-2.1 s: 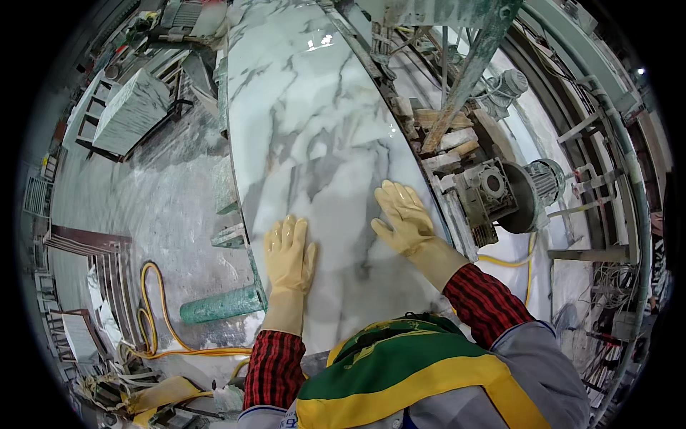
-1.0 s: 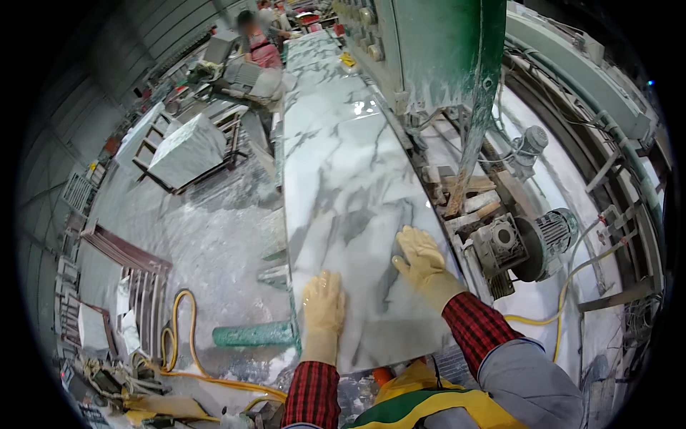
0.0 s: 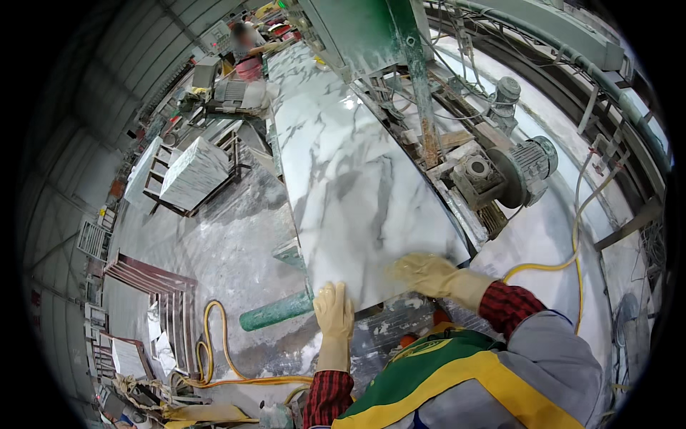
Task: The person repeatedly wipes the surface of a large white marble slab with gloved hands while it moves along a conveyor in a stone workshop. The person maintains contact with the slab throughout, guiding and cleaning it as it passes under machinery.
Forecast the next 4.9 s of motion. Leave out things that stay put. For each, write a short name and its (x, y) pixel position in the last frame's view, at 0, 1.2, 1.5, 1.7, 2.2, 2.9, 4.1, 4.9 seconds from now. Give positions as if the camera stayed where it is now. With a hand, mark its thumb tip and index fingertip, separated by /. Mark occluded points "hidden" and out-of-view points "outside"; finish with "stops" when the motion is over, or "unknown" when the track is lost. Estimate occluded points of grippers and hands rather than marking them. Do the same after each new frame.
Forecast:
white marble slab with grey veins: (370, 227) (362, 217) (362, 215) (361, 213) (359, 210) (355, 203) (346, 194) (348, 219)
left hand: (349, 301)/(341, 285) (340, 277)/(329, 258) (340, 275)/(329, 256) (340, 273)/(328, 254) (338, 270)/(327, 251) (337, 264)/(326, 246) (335, 249)/(327, 232) outside
right hand: (411, 281)/(395, 271) (413, 251)/(410, 236) (413, 250)/(409, 234) (413, 249)/(409, 234) (411, 245)/(407, 231) (409, 241)/(405, 227) (409, 233)/(406, 221) (409, 210)/(405, 197)

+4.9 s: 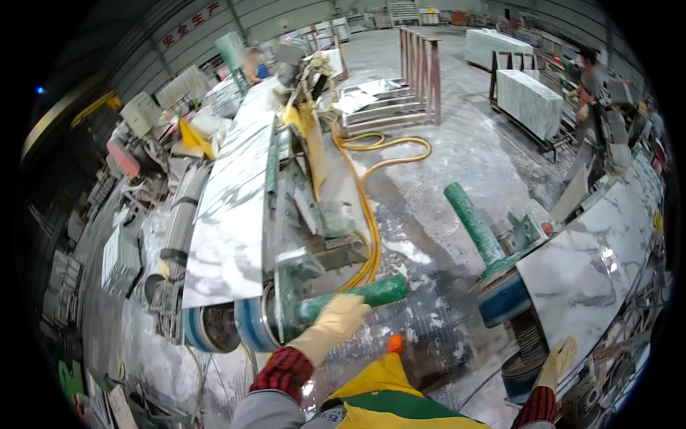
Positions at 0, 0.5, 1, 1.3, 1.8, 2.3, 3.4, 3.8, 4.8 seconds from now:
white marble slab with grey veins: (573, 290) (580, 274) stops
white marble slab with grey veins: (227, 252) (227, 252) (228, 266) (231, 267) (234, 268) (232, 267) (225, 274) (231, 272) (231, 274)
left hand: (360, 317)/(361, 312) (244, 323)/(237, 311) (219, 316)/(214, 302) (217, 308)/(214, 294) (214, 298)/(210, 282) (214, 297)/(210, 281) (211, 318)/(207, 304) (217, 297)/(213, 284) (214, 290)/(211, 277)
right hand: (564, 344)/(572, 338) (444, 346)/(450, 336) (263, 293)/(266, 275) (259, 291)/(259, 270) (257, 236)/(259, 222) (265, 238)/(265, 224) (279, 313)/(279, 298) (277, 318)/(280, 305) (260, 288)/(263, 272)

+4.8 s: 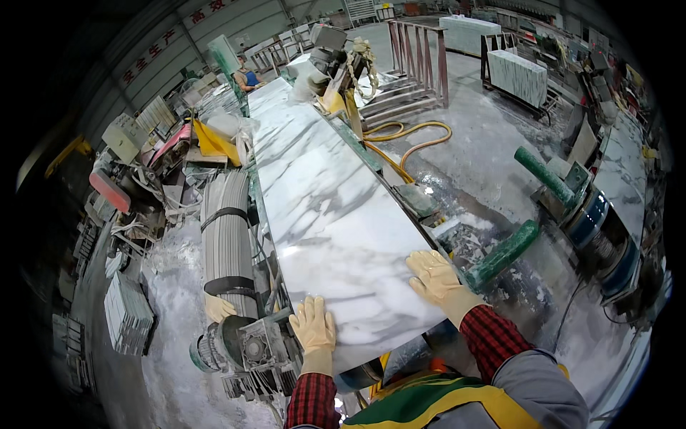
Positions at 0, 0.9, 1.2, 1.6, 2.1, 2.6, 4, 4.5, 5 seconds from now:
white marble slab with grey veins: (359, 281) (362, 286) (363, 288) (363, 291) (364, 294) (366, 298) (369, 304) (370, 306) (375, 304)
left hand: (329, 314)/(318, 297) (323, 309)/(312, 294) (324, 311)/(313, 294) (324, 313)/(314, 296) (325, 315)/(314, 298) (327, 317)/(316, 300) (330, 324)/(319, 308) (331, 326)/(321, 311) (334, 330)/(322, 315)

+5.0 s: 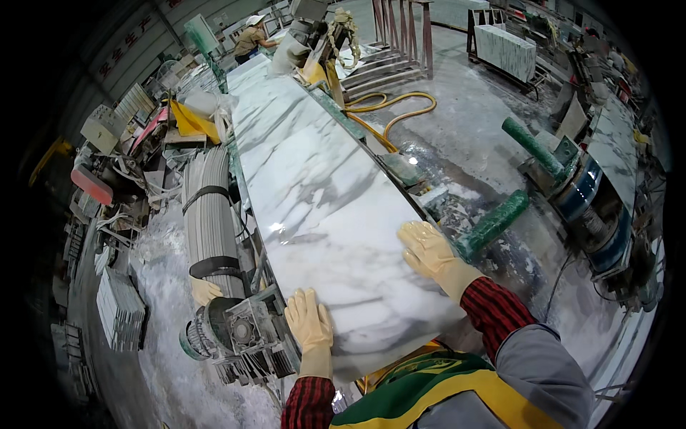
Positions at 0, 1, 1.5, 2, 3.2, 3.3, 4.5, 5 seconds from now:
white marble slab with grey veins: (362, 277) (362, 282) (365, 290) (363, 289) (422, 259) (449, 250) (581, 232) (587, 224)
left hand: (322, 306)/(309, 291) (325, 313)/(312, 296) (332, 315)/(317, 296) (300, 269)/(292, 252) (314, 223)/(292, 234) (339, 210)/(318, 225) (551, 202)/(542, 203) (553, 186)/(546, 193)
right hand: (406, 253)/(402, 235) (435, 291)/(433, 270) (446, 302)/(451, 279) (444, 309)/(452, 286) (465, 312)/(467, 313) (495, 303)/(493, 305) (607, 261)/(604, 268) (591, 295)/(592, 292)

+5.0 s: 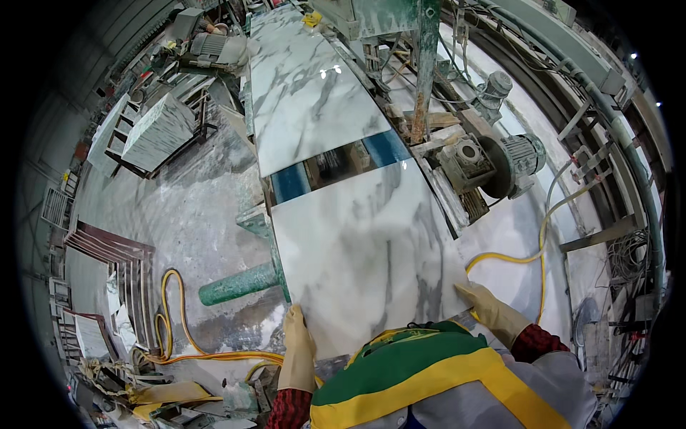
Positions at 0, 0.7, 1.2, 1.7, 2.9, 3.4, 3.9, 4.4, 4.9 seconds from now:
white marble slab with grey veins: (367, 255) (352, 217) (335, 203) (338, 184) (336, 182) (325, 174) (321, 158) (313, 170) (305, 177)
left hand: (294, 306)/(301, 306) (286, 280)/(292, 286) (285, 263)/(287, 271) (280, 270)/(279, 273) (295, 280)/(298, 293) (307, 282)/(301, 264) (284, 266)/(279, 253) (337, 244)/(334, 226) (315, 274)/(316, 262)
right hand: (456, 300)/(453, 282) (442, 255)/(439, 255) (435, 239)/(431, 241) (451, 236)/(437, 243) (438, 246)/(437, 265) (372, 253)/(361, 233) (302, 286)/(287, 272) (399, 245)/(390, 238) (378, 237)/(367, 225)

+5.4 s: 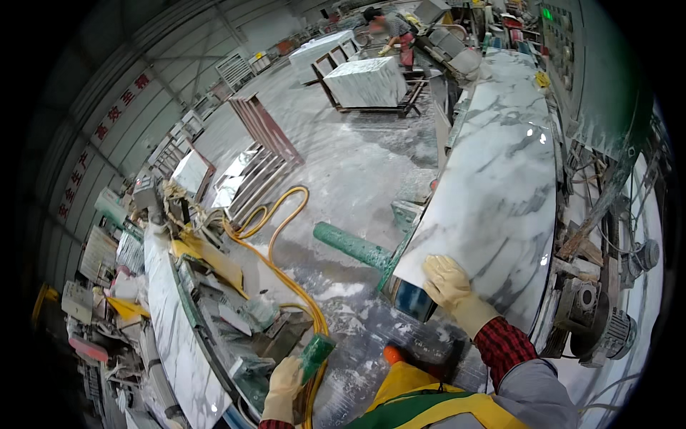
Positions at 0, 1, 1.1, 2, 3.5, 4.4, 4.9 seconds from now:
white marble slab with grey veins: (488, 231) (467, 251) stops
white marble slab with grey veins: (193, 386) (193, 386) (193, 386) (209, 393) (191, 405) (194, 407) (194, 410)
left hand: (302, 370)/(301, 360) outside outside outside (221, 428)/(210, 419) stops
right hand: (429, 282)/(427, 264) (362, 360)/(361, 347) (311, 395)/(303, 384) (217, 349)/(210, 339) (253, 393)/(247, 380) (253, 416)/(247, 406) (252, 421)/(244, 413)

